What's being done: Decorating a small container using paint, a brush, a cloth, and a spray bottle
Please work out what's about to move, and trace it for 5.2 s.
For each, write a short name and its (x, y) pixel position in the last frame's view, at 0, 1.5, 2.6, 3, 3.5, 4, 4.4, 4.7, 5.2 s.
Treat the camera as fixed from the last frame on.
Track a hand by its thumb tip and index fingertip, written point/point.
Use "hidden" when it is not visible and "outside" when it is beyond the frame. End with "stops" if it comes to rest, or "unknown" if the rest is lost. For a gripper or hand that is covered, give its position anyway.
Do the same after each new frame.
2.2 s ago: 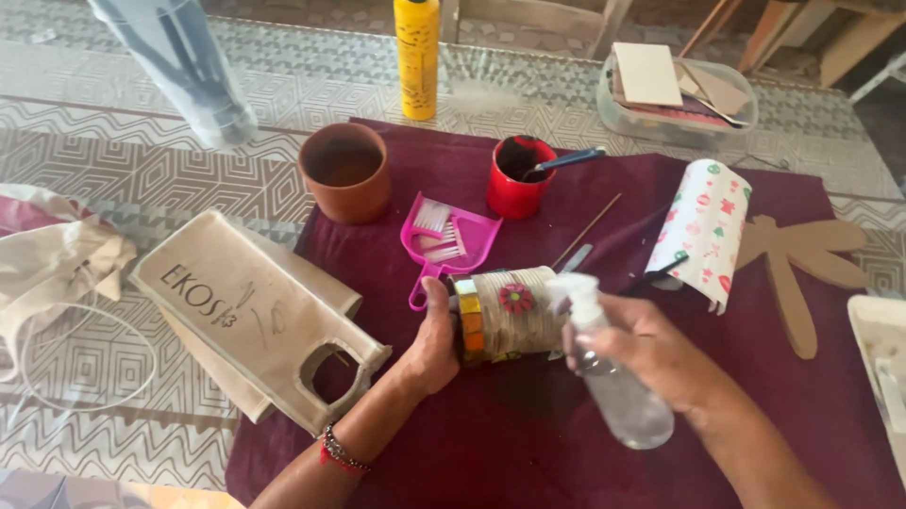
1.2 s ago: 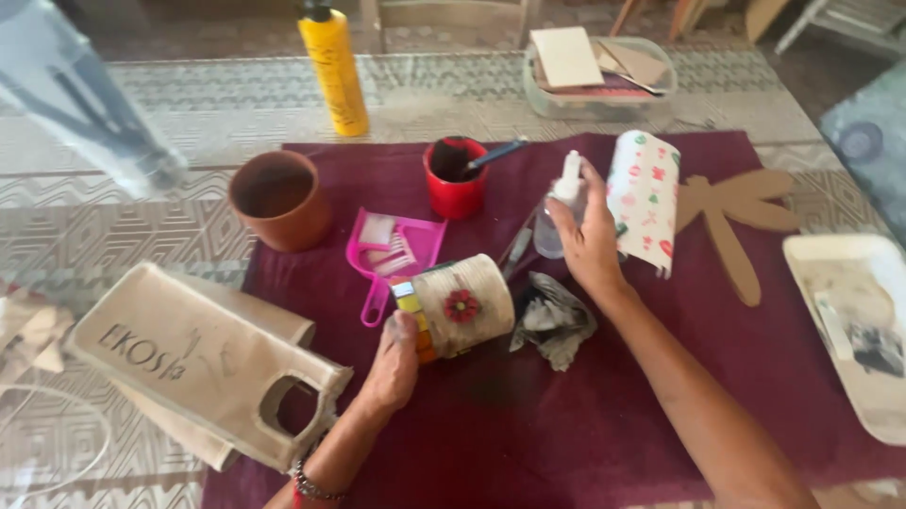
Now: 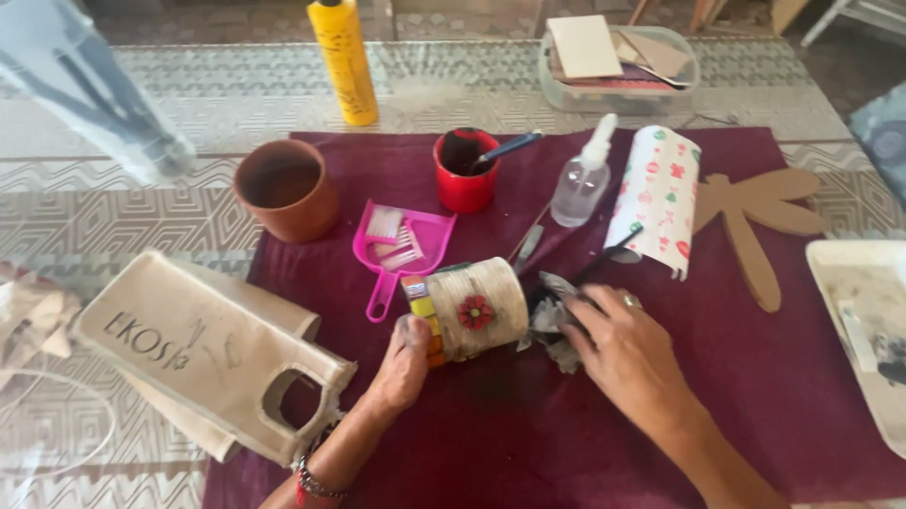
stained grey cloth: (556, 322) (552, 342) (502, 314) (487, 311) (511, 312) (504, 319) (529, 314) (502, 329) (503, 333)
left hand: (420, 315)/(442, 338) (428, 313)/(433, 344) (434, 295)/(450, 343) (429, 285)/(447, 337) (435, 294)/(450, 341) (434, 295)/(451, 342) (427, 286)/(450, 334) (425, 294)/(466, 324) (429, 295)/(450, 346)
right hand: (565, 326)/(566, 302) (552, 387)/(554, 370) (493, 310)/(471, 308) (471, 316)/(456, 314) (469, 342)/(456, 333) (476, 328)/(453, 319) (475, 327)/(445, 308) (479, 335)/(469, 320) (486, 327)/(469, 321)

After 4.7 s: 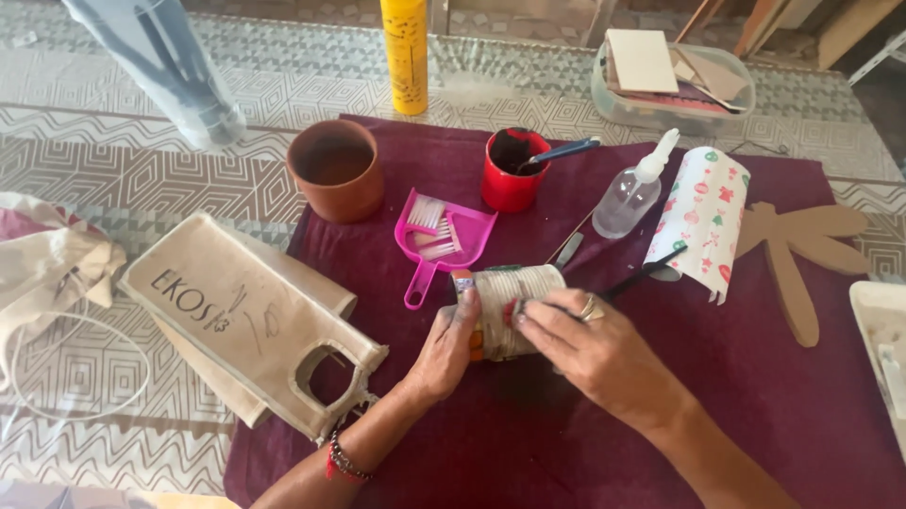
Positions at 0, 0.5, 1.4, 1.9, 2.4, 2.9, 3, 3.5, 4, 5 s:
stained grey cloth: (552, 332) (551, 336) (550, 338) (550, 350) (552, 355) (561, 354) (565, 356) (567, 356) (564, 358) (555, 357)
left hand: (472, 289)/(508, 324) (477, 291)/(491, 344) (483, 275)/(505, 333) (476, 287)/(496, 339) (483, 277)/(505, 336) (483, 278)/(500, 331) (481, 277)/(498, 333) (484, 280)/(495, 337) (477, 294)/(494, 340) (470, 290)/(515, 311)
right hand: (530, 335)/(520, 319) (535, 328)/(517, 320) (522, 325)/(508, 317) (519, 327)/(510, 319) (525, 341)/(510, 325) (536, 331)/(518, 320) (551, 321)/(534, 312) (551, 308)/(540, 302) (534, 314)/(525, 307) (546, 332)/(543, 322)

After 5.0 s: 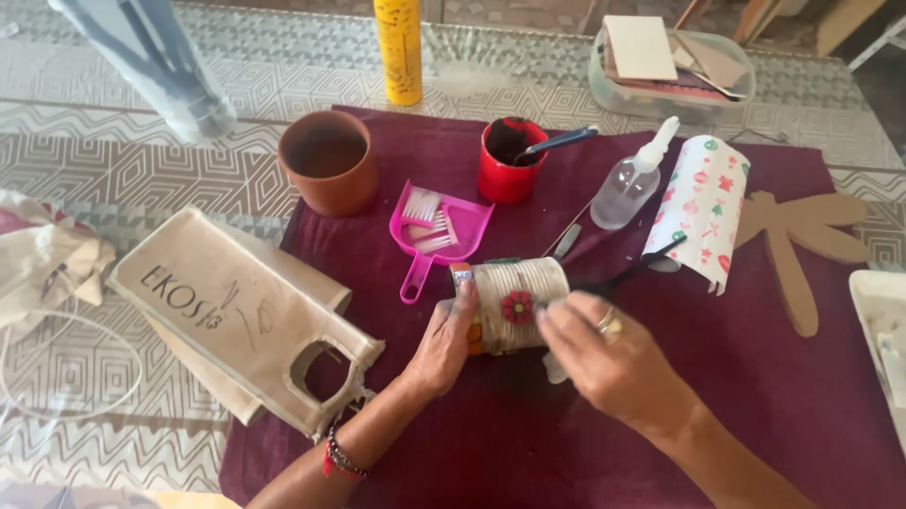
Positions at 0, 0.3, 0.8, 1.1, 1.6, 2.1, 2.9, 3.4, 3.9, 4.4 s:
stained grey cloth: (555, 349) (585, 324) (602, 322) (564, 334) (610, 323) (617, 320) (642, 330) (546, 320) (553, 333) (588, 315)
left hand: (467, 281)/(513, 302) (471, 280)/(514, 308) (471, 277)/(487, 323) (479, 282)/(490, 334) (530, 361)/(528, 316) (483, 282)/(503, 271) (476, 338)/(503, 293) (478, 291)/(498, 330) (486, 294)/(522, 315) (485, 297)/(500, 333)
right hand: (545, 324)/(542, 313) (528, 332)/(519, 324) (531, 346)/(530, 340) (552, 302)/(532, 294) (631, 297)/(631, 271) (665, 290)/(667, 268) (695, 279)/(714, 267) (523, 317)/(526, 298) (543, 330)/(534, 301) (525, 337)/(520, 322)

